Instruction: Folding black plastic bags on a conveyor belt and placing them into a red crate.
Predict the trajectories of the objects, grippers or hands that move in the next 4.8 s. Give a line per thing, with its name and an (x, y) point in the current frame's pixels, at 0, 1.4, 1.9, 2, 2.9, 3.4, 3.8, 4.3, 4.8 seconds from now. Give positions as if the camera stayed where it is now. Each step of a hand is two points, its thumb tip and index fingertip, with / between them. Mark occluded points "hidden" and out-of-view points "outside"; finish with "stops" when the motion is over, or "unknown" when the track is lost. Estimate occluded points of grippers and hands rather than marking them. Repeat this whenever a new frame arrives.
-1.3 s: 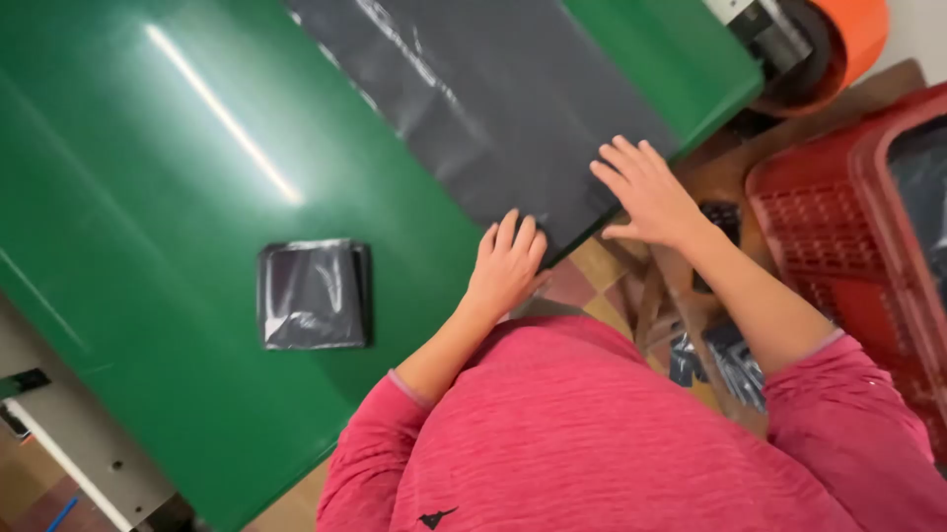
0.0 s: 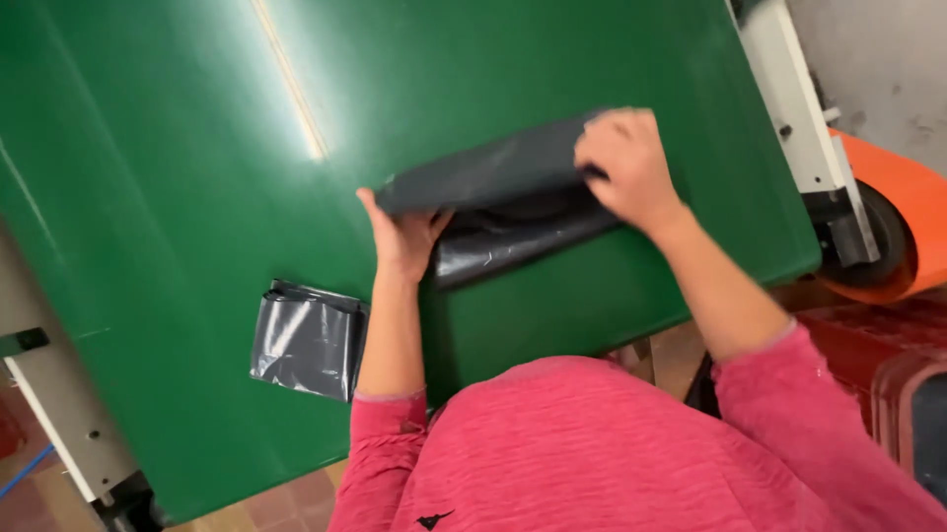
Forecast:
black plastic bag: (308, 341) (308, 341) (349, 366) (352, 359) hidden hidden hidden hidden hidden
black plastic bag: (511, 192) (544, 271) (321, 349) (326, 343) outside outside hidden hidden hidden
black plastic bag: hidden hidden hidden hidden hidden (203, 329) (203, 329) (225, 453) (260, 422)
left hand: (373, 186)/(426, 170) (519, 265)/(496, 258) (319, 311)/(279, 305) (318, 298)/(285, 291) (547, 474)/(545, 463) (479, 474)/(461, 454) (330, 490)/(269, 480) (331, 496)/(302, 469) (355, 476)/(354, 466)
right hand: (590, 173)/(588, 163) (580, 257)/(585, 242) (364, 328)/(376, 297) (358, 330)/(370, 294) outside (855, 490)/(899, 493) (389, 489)/(360, 464) (403, 470)/(413, 443) (407, 423)/(407, 406)

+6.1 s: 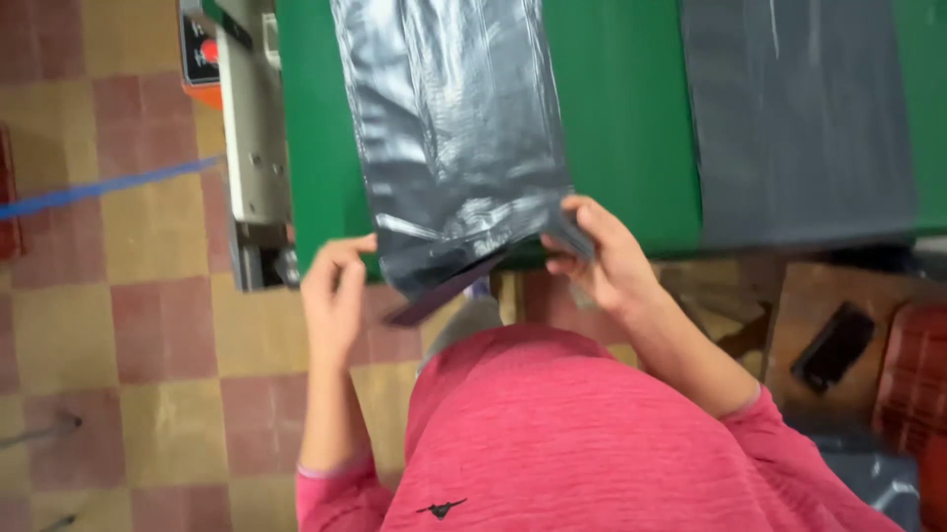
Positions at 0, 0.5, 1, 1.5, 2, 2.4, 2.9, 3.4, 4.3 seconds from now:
black plastic bag: (451, 140) (449, 75) (443, 63) (443, 65) (428, 67) (433, 80) (428, 105) (496, 138) (523, 127)
black plastic bag: (799, 118) (799, 118) (799, 118) (799, 118) (799, 118) (799, 118) (799, 118) (799, 118) (774, 124)
left hand: (358, 260)/(361, 264) (378, 90)/(370, 60) (366, 74)/(365, 65) (423, 76)/(396, 60) (311, 112)/(350, 117) (408, 198)/(402, 167) (409, 179)/(397, 147) (460, 141)/(469, 175) (712, 287)/(755, 280)
right hand: (587, 211)/(570, 208) outside outside outside (517, 147)/(504, 132) (479, 24)/outside (499, 138)/(493, 132) (501, 212)/(494, 195) (749, 288)/(733, 264)

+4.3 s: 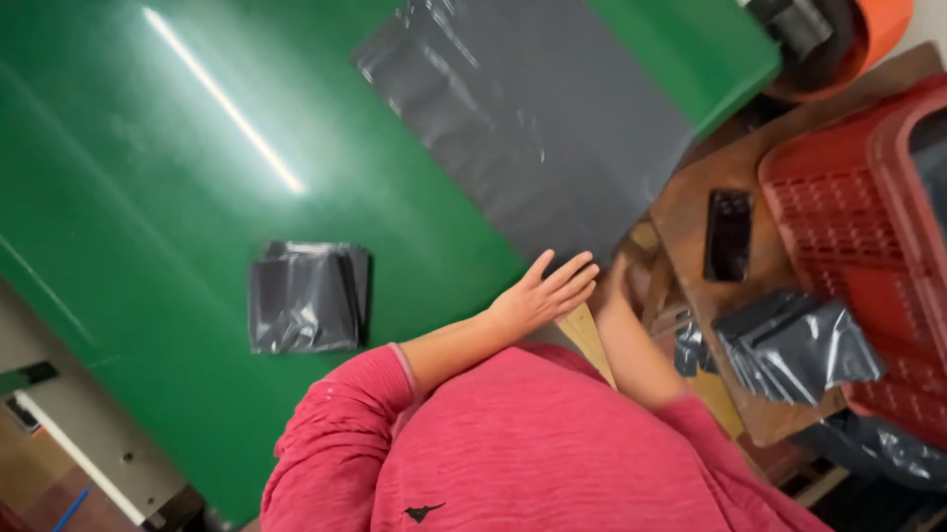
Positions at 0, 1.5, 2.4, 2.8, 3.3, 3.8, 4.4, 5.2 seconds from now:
black plastic bag: (308, 297) (308, 297) (340, 299) (395, 312) (438, 294) (425, 274) (386, 224) (373, 216)
black plastic bag: (533, 118) (509, 119) (522, 122) (546, 92) outside (386, 50) (515, 163) (536, 125)
left hand: (567, 304)/(595, 279) (370, 128)/(440, 109) (303, 310)/(264, 303) (358, 332)/(333, 310) (398, 328)/(388, 298) (388, 289)/(373, 267) (362, 215)/(352, 187) (499, 135)/(472, 130)
right hand: (625, 240)/(602, 223) (531, 51)/(526, 41) (511, 167)/(502, 161) (607, 38)/(596, 38) outside (444, 20)/(435, 18) (568, 219)/(530, 216) (580, 113)/(564, 125)

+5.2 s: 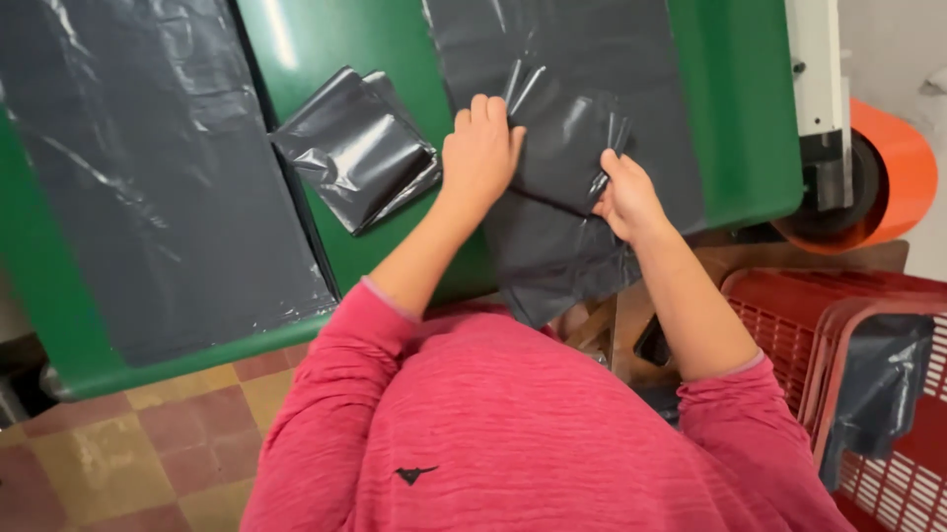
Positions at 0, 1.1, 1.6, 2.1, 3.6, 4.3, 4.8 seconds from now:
black plastic bag: (357, 149) (363, 166) (355, 193) hidden hidden hidden hidden
black plastic bag: (562, 140) (458, 147) (387, 147) (382, 151) (366, 162) stops
black plastic bag: (163, 177) (163, 177) (163, 177) (163, 177) (167, 179) (116, 226) (180, 96)
left hand: (523, 132)/(499, 114) (337, 117)/(330, 105) (299, 88)/(308, 74) (413, 137)/(369, 80) outside (135, 413)/(133, 367) outside
right hand: (607, 150)/(587, 153) (493, 134)/(498, 90) (419, 121)/(419, 94) (422, 131)/(419, 94) (317, 283)/(312, 278) (313, 306)/(298, 305) outside

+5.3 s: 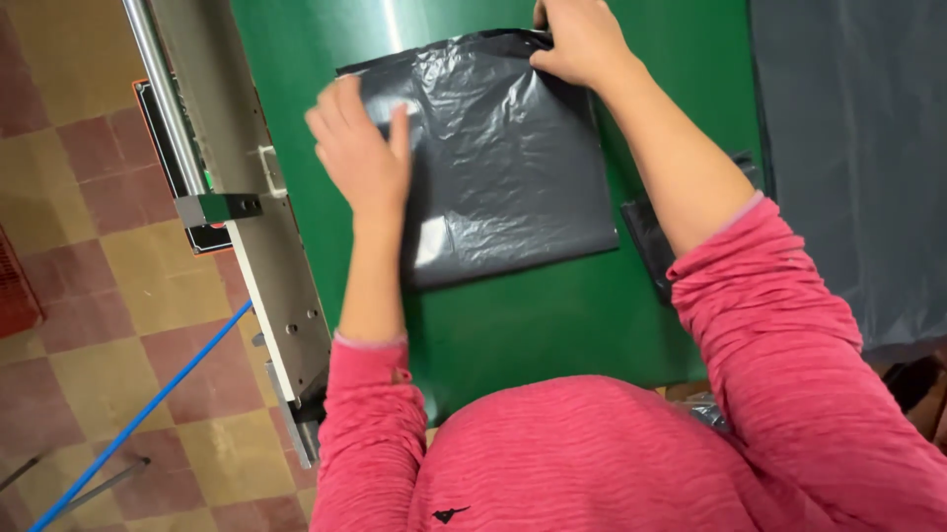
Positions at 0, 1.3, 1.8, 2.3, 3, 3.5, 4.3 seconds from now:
black plastic bag: (651, 244) (651, 244) (651, 244) (651, 244) (721, 234) (685, 324) (657, 358)
black plastic bag: (496, 160) (480, 242) (527, 302) (540, 261) (544, 276) stops
left hand: (401, 106)/(351, 77) (439, 287)/(387, 221) (487, 325)/(482, 328) (504, 238)/(476, 244) (721, 206)/(737, 179) (621, 413)/(628, 401) (605, 428)/(616, 420)
right hand: (535, 50)/(543, 8) (519, 237)/(556, 169) (538, 370)/(506, 360) (576, 283)/(559, 271) (716, 289)/(728, 276) (710, 357)/(751, 345) (687, 424)/(668, 404)

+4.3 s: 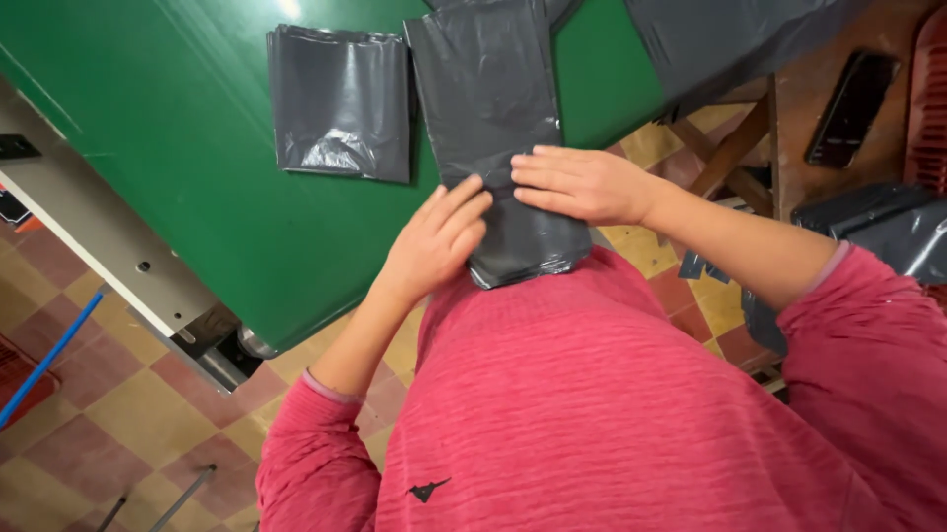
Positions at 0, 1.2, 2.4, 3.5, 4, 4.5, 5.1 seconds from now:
black plastic bag: (559, 9) (559, 9) (559, 9) (346, 90) (331, 102) stops
black plastic bag: (496, 140) (548, 78) (342, 77) hidden hidden hidden hidden
black plastic bag: (732, 41) (732, 41) (732, 41) (732, 41) (732, 41) outside outside
left hand: (474, 241)/(479, 227) (497, 103)/(471, 93) (285, 60)/(249, 67) (290, 88)/(262, 83) (560, 150)/(567, 118) (751, 69)/(795, 24) outside
right hand: (552, 200)/(521, 186) (580, 120)/(589, 86) (433, 117)/(451, 37) (396, 101)/(398, 48) (718, 116)/(686, 138) (847, 79)/(848, 33) outside

